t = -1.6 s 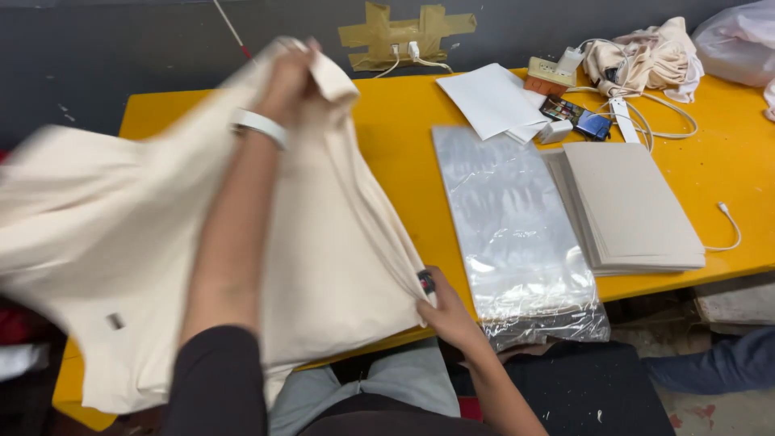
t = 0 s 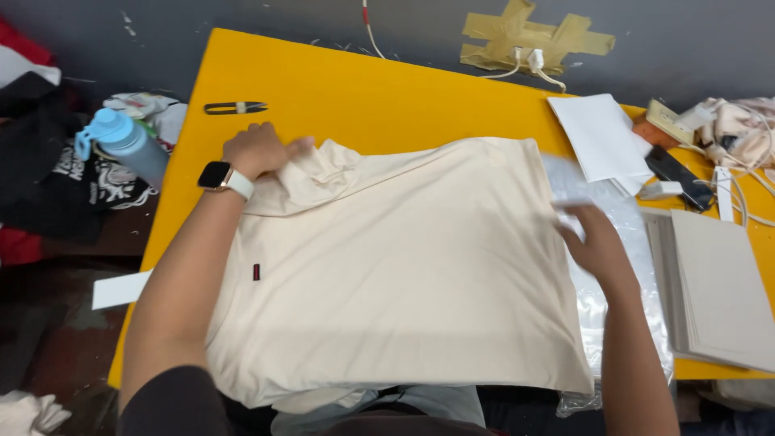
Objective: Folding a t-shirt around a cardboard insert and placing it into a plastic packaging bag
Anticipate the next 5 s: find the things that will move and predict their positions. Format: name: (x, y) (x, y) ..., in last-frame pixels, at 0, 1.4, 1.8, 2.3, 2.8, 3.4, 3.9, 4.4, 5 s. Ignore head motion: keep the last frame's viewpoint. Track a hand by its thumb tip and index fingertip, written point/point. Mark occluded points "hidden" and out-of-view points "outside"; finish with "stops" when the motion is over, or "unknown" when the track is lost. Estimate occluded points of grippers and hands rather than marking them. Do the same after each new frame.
cream t-shirt: (400, 272) (411, 185) (397, 177) (410, 195) (420, 273) (414, 260) (423, 260) (428, 256) (432, 246)
left hand: (303, 138)/(269, 136) (316, 66)/(310, 53) (212, 209)/(204, 208) (245, 252)/(220, 247) (273, 407)/(250, 410) (260, 409)/(231, 421) (257, 404)/(238, 407) (253, 405)/(243, 404) (219, 279)/(221, 277)
right hand: (559, 225)/(562, 209) (565, 99)/(575, 88) (588, 261)/(587, 271) (582, 300)/(602, 295) (518, 353)/(519, 320) (229, 336)/(218, 334) (230, 336)/(222, 329) (208, 331)/(210, 295) (374, 120)/(370, 115)

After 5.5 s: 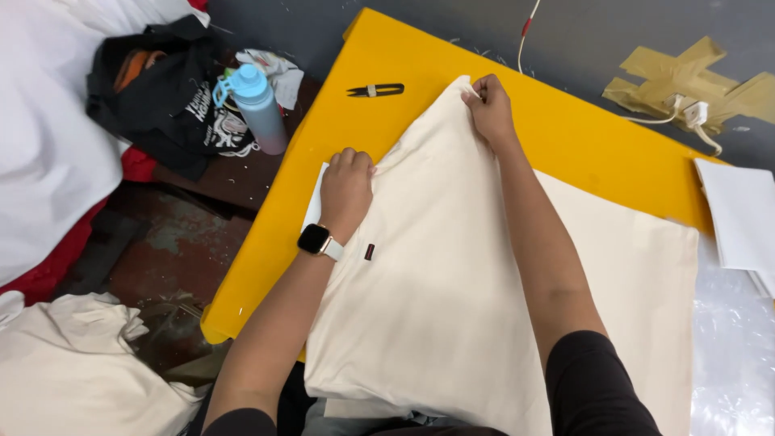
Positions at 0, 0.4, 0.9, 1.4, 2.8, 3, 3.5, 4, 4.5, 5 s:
cream t-shirt: (490, 285) (492, 284) (489, 284) (486, 281) (489, 288) (495, 286) (505, 282) (502, 301) (504, 319) (513, 321)
left hand: (372, 168)/(367, 171) (375, 168)/(368, 159) (367, 170)/(354, 165) (359, 159)/(356, 155) (451, 92)/(446, 80) (451, 92)/(458, 96) (458, 91)/(477, 64) (400, 203)/(400, 170) (320, 394)/(298, 393) (328, 397)/(301, 393)
right hand: (465, 97)/(476, 92) (481, 77)/(487, 77) (411, 118)/(401, 116) (386, 139)/(399, 135) (541, 168)/(546, 142) (630, 218)/(633, 202) (704, 228)/(715, 221) outside outside (423, 354)/(413, 344)

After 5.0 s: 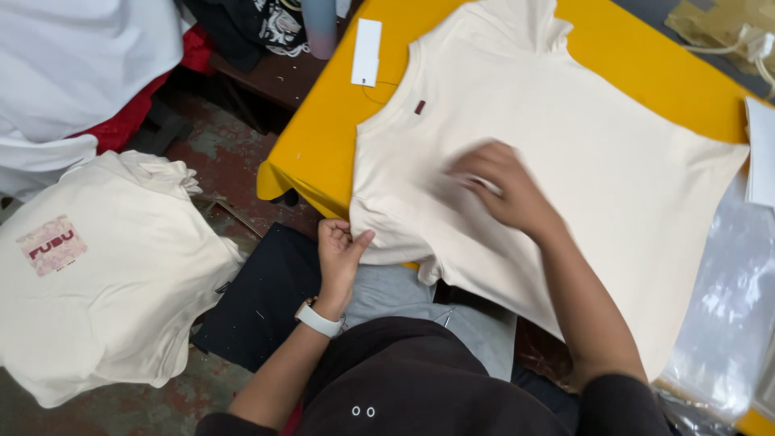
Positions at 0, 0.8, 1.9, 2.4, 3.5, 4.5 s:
cream t-shirt: (545, 182) (525, 150) (526, 158) (526, 155) (561, 155) (523, 168)
left hand: (369, 230)/(345, 226) (355, 235)/(353, 231) (350, 191)/(339, 187) (368, 187)/(339, 163) (385, 136)/(380, 125) (452, 31)/(459, 14)
right hand: (466, 179)/(459, 170) (360, 143)/(360, 139) (352, 135)/(354, 124) (357, 119)/(353, 103) (490, 20)/outside (549, 2)/(562, 17)

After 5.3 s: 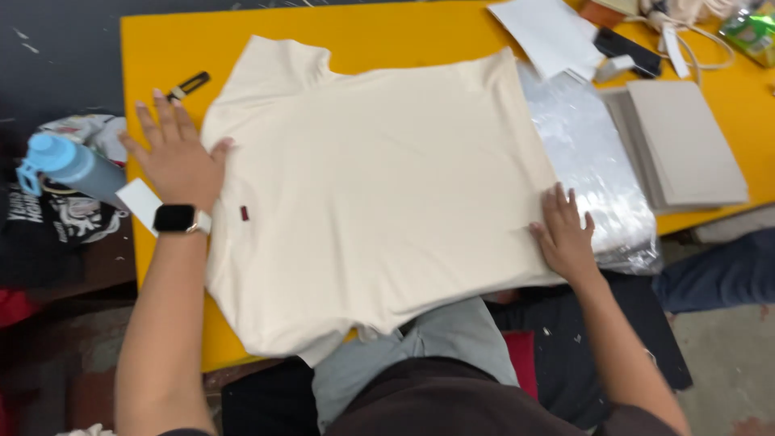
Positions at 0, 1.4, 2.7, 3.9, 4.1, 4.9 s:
cream t-shirt: (381, 194) (381, 194) (393, 214) (391, 208) (391, 208) (357, 205)
right hand: (525, 226)/(535, 192) (626, 165)/(634, 141) (581, 253)/(596, 250) (479, 243)/(469, 219) (326, 264)/(306, 261) (214, 322)/(213, 311)

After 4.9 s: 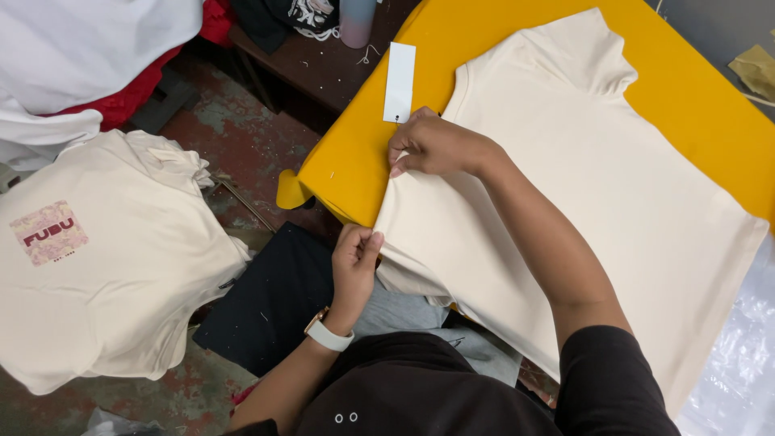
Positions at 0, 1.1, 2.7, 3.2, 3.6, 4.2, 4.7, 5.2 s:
cream t-shirt: (569, 206) (584, 255) (584, 255) (584, 255) (584, 255) (584, 255) (556, 226) (559, 221)
grey cardboard insert: outside outside outside (770, 302) (539, 215) (485, 173) (477, 175) (477, 175)
left hand: (378, 231)/(376, 243) (379, 252)/(373, 230) (438, 222)/(448, 178) (590, 322)/(594, 273) (511, 256)/(503, 233) (412, 168)/(409, 140) (497, 50)/(487, 47) (503, 37)/(488, 31)
right hand: (387, 179)/(390, 171) (416, 164)/(447, 138) outside (769, 435)/(763, 433) (639, 267)/(674, 231) (537, 153)/(550, 131) (554, 70)/(546, 57) (614, 7)/(623, 3)

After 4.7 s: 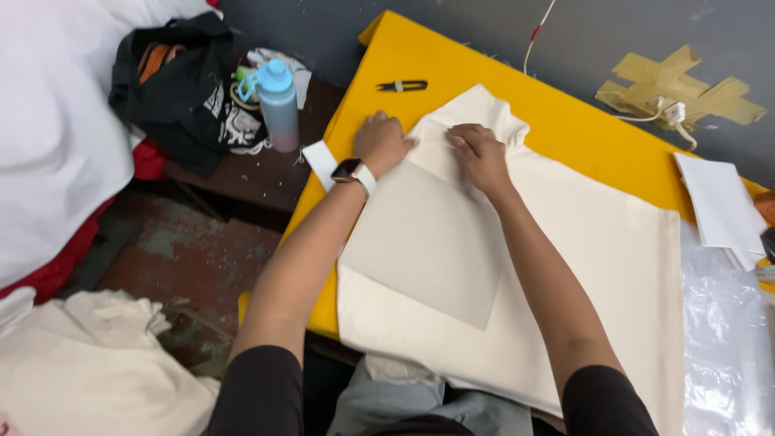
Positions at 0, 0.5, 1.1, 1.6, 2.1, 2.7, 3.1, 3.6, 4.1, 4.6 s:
grey cardboard insert: (426, 242) (426, 242) (426, 242) (426, 242) (425, 238) (453, 242) (431, 234) stops
left hand: (409, 135)/(399, 134) (410, 125)/(396, 124) (421, 139)/(428, 122) (422, 148)/(425, 119) (365, 110)/(368, 98) (375, 219)/(378, 201) (365, 223)/(365, 202) (351, 221)/(348, 220) (356, 224)/(350, 217) (358, 387)/(349, 358)
right hand: (459, 141)/(449, 132) (489, 83)/(495, 77) (507, 79)/(513, 95) (484, 99)/(483, 85) (449, 211)/(461, 187) (490, 191)/(486, 175) (454, 192)/(457, 178) (402, 291)/(393, 232) (399, 292)/(389, 234) (408, 292)/(393, 242)

